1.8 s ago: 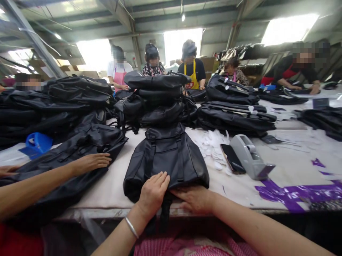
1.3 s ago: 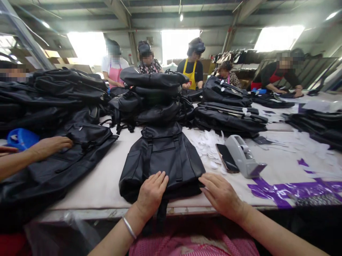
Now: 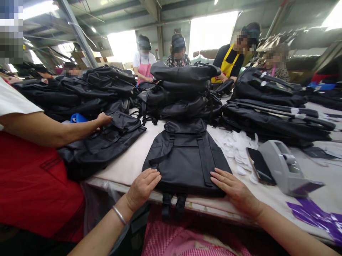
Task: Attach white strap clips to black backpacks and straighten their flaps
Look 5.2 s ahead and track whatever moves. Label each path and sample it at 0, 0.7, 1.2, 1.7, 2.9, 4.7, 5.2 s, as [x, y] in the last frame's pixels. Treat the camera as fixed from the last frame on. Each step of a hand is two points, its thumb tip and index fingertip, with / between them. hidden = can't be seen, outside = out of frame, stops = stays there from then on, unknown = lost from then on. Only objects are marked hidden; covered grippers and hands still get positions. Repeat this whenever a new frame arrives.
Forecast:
black backpack: [185, 159] [185, 158] [185, 157] [186, 157] [189, 162] [146, 132] [174, 152]
left hand: [156, 182]/[163, 177] [167, 182]/[170, 180] [181, 183]/[180, 185] [180, 195]/[181, 192] [170, 182]/[171, 181] [151, 130]/[147, 128] unknown
right hand: [228, 186]/[211, 179] [205, 189]/[197, 180] [198, 183]/[194, 184] [201, 201]/[193, 189] [193, 198]/[184, 179] unknown

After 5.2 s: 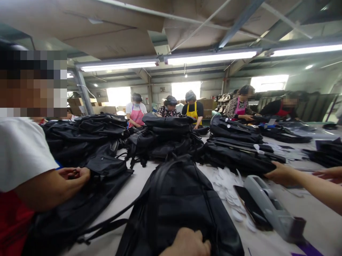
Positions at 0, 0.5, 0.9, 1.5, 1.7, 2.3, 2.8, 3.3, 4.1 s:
black backpack: [166, 203] [183, 215] [187, 215] [189, 212] [189, 217] [188, 216] [189, 217] [187, 218] [190, 214]

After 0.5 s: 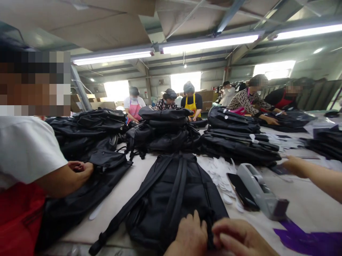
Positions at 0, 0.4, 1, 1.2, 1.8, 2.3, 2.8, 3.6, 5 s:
black backpack: [175, 199] [178, 199] [180, 197] [180, 200] [179, 200] [179, 201] [178, 202] [181, 198] [194, 207]
left hand: [201, 230]/[206, 225] outside/[175, 242] [150, 208]/[153, 206] [141, 230]/[150, 215] [175, 236]/[183, 216] [176, 235]/[188, 223] [184, 249]/[188, 231] [174, 229]/[172, 216] [186, 159]/[193, 158]
right hand: [218, 237]/[208, 235] [228, 247]/[207, 220] [211, 209]/[205, 203] [220, 224]/[207, 213] outside [176, 249]/[174, 238] unknown

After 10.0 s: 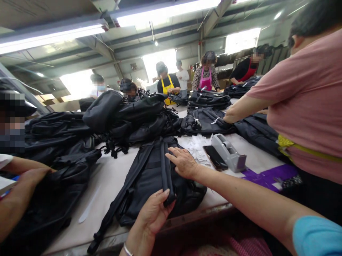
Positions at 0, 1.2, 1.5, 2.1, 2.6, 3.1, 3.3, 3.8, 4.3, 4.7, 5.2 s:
black backpack: [160, 179] [159, 178] [159, 179] [157, 181] [158, 181] [158, 180] [159, 179] [160, 180] [158, 180] [159, 181] [154, 188]
left hand: [170, 191]/[169, 190] [166, 192]/[167, 187] [166, 192]/[167, 189] [168, 194]/[170, 191] [172, 193]/[173, 190] [175, 195]/[175, 189] [172, 184]/[173, 182] [171, 177]/[175, 179] [171, 180]/[173, 182] [168, 181]/[171, 183] [162, 191]/[165, 194]
right hand: [178, 167]/[166, 155] [169, 185]/[171, 183] [167, 177]/[174, 177] [170, 176]/[169, 183] [172, 173]/[167, 176] [167, 176]/[167, 179] [167, 174]/[165, 179] [170, 172]/[172, 179] [174, 177]/[174, 180] [200, 184]/[196, 178] [179, 183]/[172, 180]

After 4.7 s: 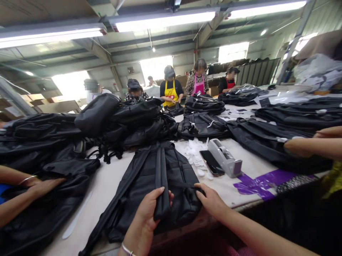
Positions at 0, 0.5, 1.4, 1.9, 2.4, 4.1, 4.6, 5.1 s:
black backpack: [155, 189] [150, 198] [151, 195] [151, 195] [152, 196] hidden hidden hidden
white strap clip strip: hidden hidden hidden hidden hidden hidden [188, 158] [196, 180]
left hand: [165, 189]/[168, 192] [158, 201]/[162, 204] [160, 199]/[163, 203] [157, 193]/[162, 195] [162, 205]/[166, 208] unknown
right hand: [197, 192]/[193, 185] [176, 192]/[170, 188] [166, 195]/[169, 199] [164, 199]/[168, 201] [173, 194]/[169, 191] [185, 162]/[182, 162] [190, 157]/[190, 159] [198, 185]/[199, 181]

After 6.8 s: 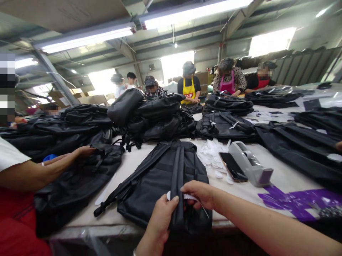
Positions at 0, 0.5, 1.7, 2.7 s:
black backpack: [168, 186] [163, 191] [164, 189] hidden
white strap clip strip: [184, 196] [172, 194] stops
right hand: [181, 193]/[182, 197] [176, 191]/[184, 195] [177, 195]/[177, 200] [175, 196]/[174, 195]

